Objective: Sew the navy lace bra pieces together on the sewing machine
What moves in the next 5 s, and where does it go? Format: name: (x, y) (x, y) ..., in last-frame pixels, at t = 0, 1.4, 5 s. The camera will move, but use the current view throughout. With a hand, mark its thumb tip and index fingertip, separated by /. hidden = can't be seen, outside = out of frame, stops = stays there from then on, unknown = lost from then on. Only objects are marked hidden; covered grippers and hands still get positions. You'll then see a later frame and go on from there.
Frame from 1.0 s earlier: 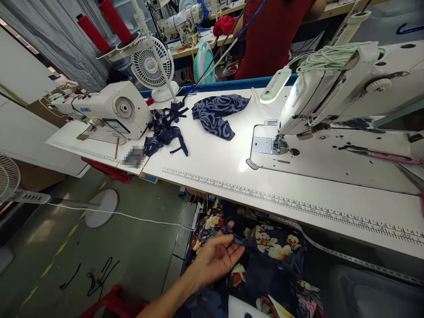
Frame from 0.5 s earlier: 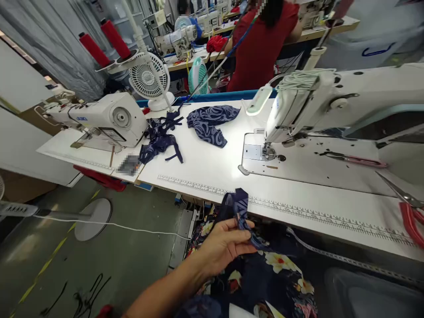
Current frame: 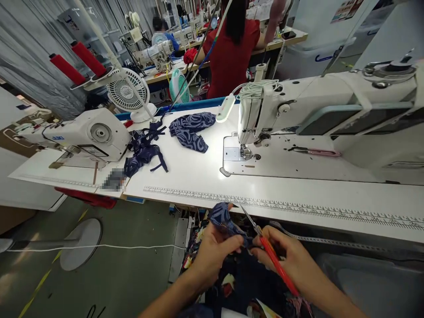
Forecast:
scissors with red and yellow handles: (266, 246) (290, 259) (213, 163)
navy lace bra band: (225, 221) (230, 187) (185, 159)
bundle of navy lace pieces: (197, 312) hidden (173, 308)
left hand: (242, 233)/(235, 213) (254, 220)/(253, 226) (173, 311)/(183, 295)
right hand: (256, 247)/(268, 248) (279, 263)/(285, 255) (215, 163)/(214, 161)

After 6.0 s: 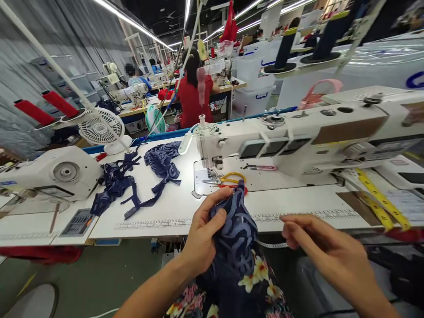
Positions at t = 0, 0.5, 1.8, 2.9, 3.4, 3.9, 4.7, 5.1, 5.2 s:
scissors with red and yellow handles: (227, 182) (227, 182) (227, 182) (227, 182) (246, 182) (271, 182) (281, 183) (287, 184) (287, 184)
navy lace bra band: (159, 186) (159, 186) (159, 186) (159, 186) (177, 193) (185, 192) (211, 180) (207, 190) (212, 192)
bundle of navy lace pieces: (232, 238) (386, 249) hidden hidden hidden hidden hidden hidden hidden
right hand: (286, 225)/(280, 225) (308, 289)/(316, 283) unknown

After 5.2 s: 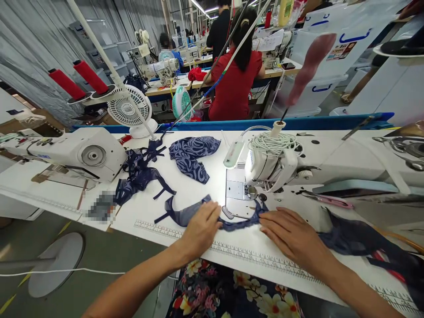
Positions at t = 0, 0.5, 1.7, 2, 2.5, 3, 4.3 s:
navy lace bra band: (252, 218) (259, 234) (259, 236) (263, 226) (265, 225) (237, 207) (262, 223)
navy lace bra cup: (193, 169) (193, 169) (193, 169) (193, 169) (193, 169) (195, 170) (221, 203)
left hand: (220, 220)/(224, 206) (250, 227)/(249, 204) (251, 228)/(249, 205) (255, 218)/(251, 197) (241, 205)/(239, 194) (192, 166)/(189, 167) (206, 220)/(219, 216)
right hand: (264, 226)/(255, 219) (268, 211)/(262, 209) (274, 201)/(261, 200) (284, 204)/(276, 199) (281, 205)/(278, 205) (241, 211)/(230, 205) unknown

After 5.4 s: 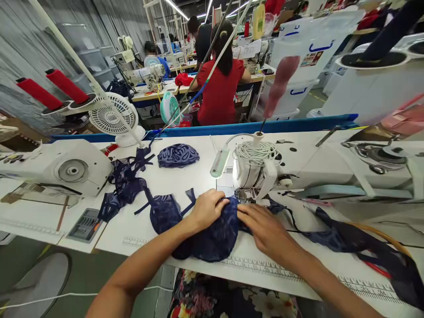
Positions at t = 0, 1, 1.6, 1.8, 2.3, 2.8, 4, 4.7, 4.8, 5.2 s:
navy lace bra band: (275, 208) (262, 217) (252, 245) (251, 246) (249, 234) (250, 231) (253, 230) (270, 212) (271, 211) (274, 209)
navy lace bra cup: (215, 233) (215, 241) (217, 241) (217, 237) (217, 221) (217, 219) (219, 217) (220, 205) stops
left hand: (226, 201)/(223, 205) (230, 206)/(227, 207) (229, 206)/(227, 205) (236, 221)/(237, 210) (238, 216)/(238, 208) (239, 214)/(239, 207) (238, 215)/(239, 207) (231, 213)/(233, 209) (232, 215)/(236, 213) (231, 216)/(239, 215)
right hand: (251, 226)/(236, 225) (238, 241)/(234, 234) (247, 216)/(238, 208) (246, 215)/(238, 209) (248, 214)/(244, 205) (248, 213)/(246, 207) (259, 207)/(255, 208) (246, 235)/(238, 226) (247, 235)/(238, 227) (248, 236)/(240, 231)

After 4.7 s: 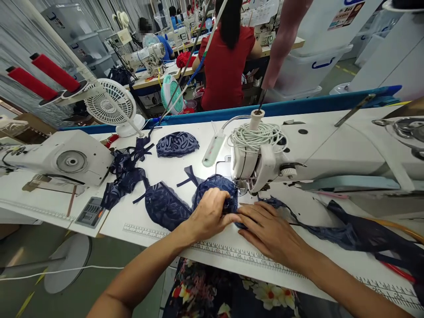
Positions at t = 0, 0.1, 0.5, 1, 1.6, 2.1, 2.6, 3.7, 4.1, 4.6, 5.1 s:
navy lace bra band: (270, 203) (272, 202) (275, 201) (276, 199) (280, 198) (258, 206) (252, 243) (253, 235) (254, 235) (251, 231) (244, 229)
navy lace bra cup: (216, 194) (218, 193) (219, 193) (220, 193) (218, 189) (217, 184) (215, 184) (219, 181) stops
left hand: (227, 204)/(230, 199) (229, 205)/(233, 203) (228, 206)/(237, 205) (233, 210)/(238, 207) (227, 205)/(238, 201) (225, 198)/(235, 196) (221, 202)/(235, 200) (227, 199)/(235, 197) (227, 200)/(236, 200) (230, 200)/(240, 196) (224, 205)/(227, 207)
right hand: (242, 226)/(234, 217) (243, 226)/(235, 217) (244, 227)/(236, 221) (246, 227)/(238, 223) (247, 222)/(240, 214) (261, 214)/(260, 201) (272, 257)/(246, 243) (266, 219)/(238, 208) (265, 222)/(239, 215) (264, 220)/(239, 209) (256, 216)/(238, 210)

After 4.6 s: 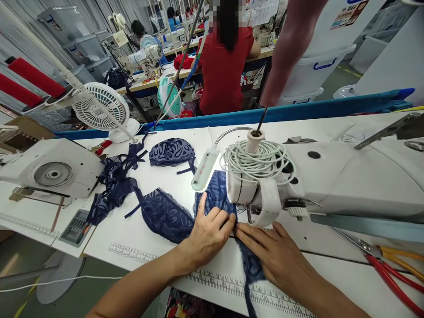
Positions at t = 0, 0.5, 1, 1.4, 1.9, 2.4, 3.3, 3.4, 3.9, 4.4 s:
navy lace bra band: (249, 261) (241, 258) (240, 257) (241, 257) (241, 257) (236, 246) (229, 265) (229, 264) (226, 270) (223, 274)
navy lace bra cup: (215, 194) (216, 197) (215, 195) (215, 194) (216, 194) (216, 188) (217, 189) (217, 187) (218, 183) (218, 189)
left hand: (226, 221)/(238, 216) (219, 228)/(222, 229) (227, 226)/(234, 224) (227, 227)/(236, 223) (227, 228)/(237, 224) (226, 216)/(233, 215) (222, 219)/(233, 217) (224, 220)/(235, 218) (223, 211)/(229, 213) (224, 220)/(232, 221)
right hand: (265, 247)/(236, 232) (255, 242)/(234, 232) (251, 244)/(235, 235) (251, 243)/(235, 235) (254, 247)/(236, 238) (250, 243)/(234, 228) (244, 252)/(231, 237) (244, 252)/(232, 237) (243, 245)/(231, 227) (243, 250)/(232, 235)

